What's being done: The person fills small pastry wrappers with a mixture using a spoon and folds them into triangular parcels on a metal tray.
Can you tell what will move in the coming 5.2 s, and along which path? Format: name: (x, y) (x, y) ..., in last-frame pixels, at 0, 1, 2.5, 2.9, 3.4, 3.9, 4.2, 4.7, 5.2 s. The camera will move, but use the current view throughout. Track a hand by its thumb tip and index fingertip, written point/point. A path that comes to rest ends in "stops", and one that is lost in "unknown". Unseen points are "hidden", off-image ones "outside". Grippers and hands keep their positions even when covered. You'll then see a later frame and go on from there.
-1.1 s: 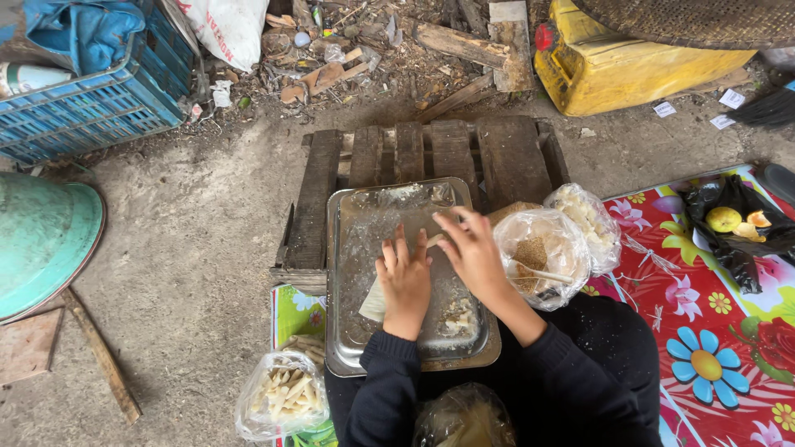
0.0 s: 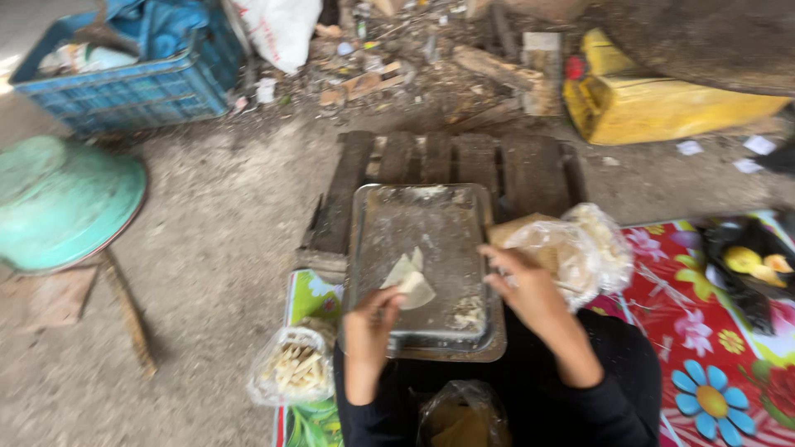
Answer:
white plastic spoon: hidden (554, 284) (478, 288) (456, 299) (570, 270) (557, 267) stops
pale pastry wrapper: (411, 287) (421, 282) (438, 294) (436, 292) (442, 296) (444, 295) (437, 293) stops
left hand: (399, 300)/(397, 289) (427, 306)/(425, 299) (415, 321)/(411, 303) (412, 314)/(407, 300) (424, 310)/(422, 294) (427, 312)/(433, 300) (426, 317)/(432, 300) (427, 320)/(432, 298) (430, 312)/(430, 301)
right hand: (485, 280)/(482, 250) (578, 292)/(581, 285) (521, 291)/(508, 283) (495, 306)/(480, 294) (588, 274)/(587, 255) (485, 316)/(472, 302) (472, 320)/(448, 303) (465, 311)/(452, 297) (445, 327)/(444, 303)

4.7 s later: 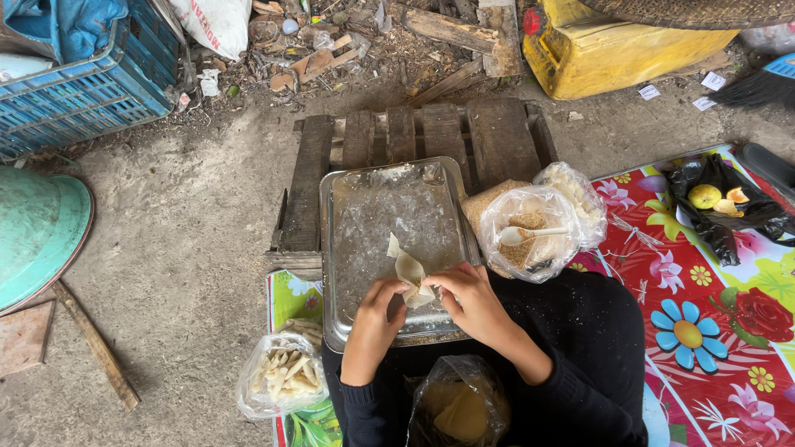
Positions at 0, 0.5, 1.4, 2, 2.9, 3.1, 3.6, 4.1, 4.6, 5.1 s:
pale pastry wrapper: (412, 279) (409, 276) (404, 271) (401, 268) (396, 261) (397, 263) (393, 258) (391, 257) (399, 248) (412, 251)
left hand: (403, 308)/(405, 285) (405, 299)/(403, 289) (404, 288)/(399, 277) (402, 282)/(397, 274) (399, 278)/(396, 267) (399, 277)/(396, 265) (394, 270)/(389, 256) (392, 267)/(388, 253) (393, 257)/(387, 243) (403, 270)/(403, 265)
right hand: (441, 293)/(426, 281) (422, 312)/(419, 288) (412, 272)/(412, 269) (409, 281)/(412, 277) (419, 271)/(410, 264) (409, 278)/(406, 260) (415, 263)/(408, 256) (409, 259)/(403, 252) (431, 258)/(436, 213) (429, 280)/(394, 248)

